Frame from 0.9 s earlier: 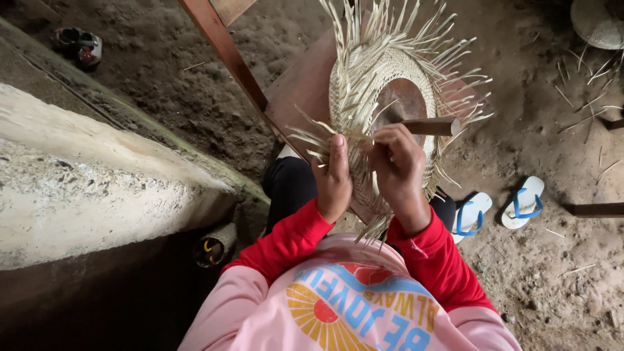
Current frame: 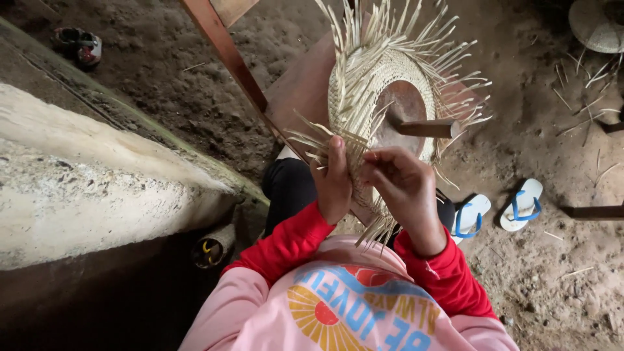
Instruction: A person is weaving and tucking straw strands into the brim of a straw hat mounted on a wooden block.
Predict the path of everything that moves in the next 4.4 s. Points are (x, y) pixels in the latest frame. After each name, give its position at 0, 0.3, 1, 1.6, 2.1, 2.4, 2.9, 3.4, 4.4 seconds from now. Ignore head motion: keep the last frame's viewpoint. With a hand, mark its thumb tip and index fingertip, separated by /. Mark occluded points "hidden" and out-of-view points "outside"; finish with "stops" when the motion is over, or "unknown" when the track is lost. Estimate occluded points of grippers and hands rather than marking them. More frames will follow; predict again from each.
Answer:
left hand: (344, 146)/(348, 150) (351, 146)/(353, 151) (349, 142)/(345, 145) (348, 141)/(355, 158) (359, 142)/(353, 153) (326, 107)/(320, 110) (339, 117)/(332, 109) (330, 111)/(325, 106) (333, 111)/(336, 106)
right hand: (364, 167)/(366, 158) (355, 157)/(365, 154) (364, 141)/(365, 145) (350, 155)/(352, 153) (359, 132)/(362, 135) (356, 129)/(362, 131) (359, 131)/(365, 135) (342, 136)/(346, 139) (354, 129)/(354, 128)

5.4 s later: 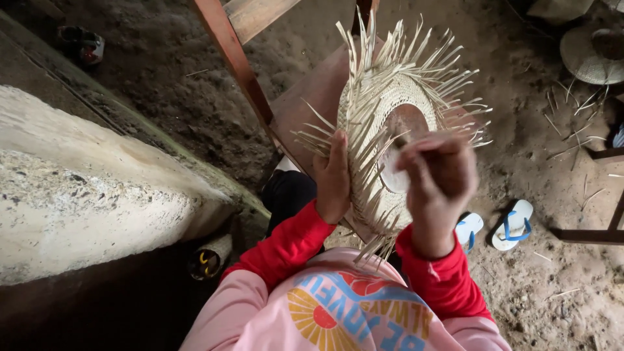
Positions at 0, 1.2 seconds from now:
left hand: (344, 134)/(347, 131) (348, 140)/(358, 142)
right hand: (399, 145)/(418, 144) (370, 136)/(381, 132)

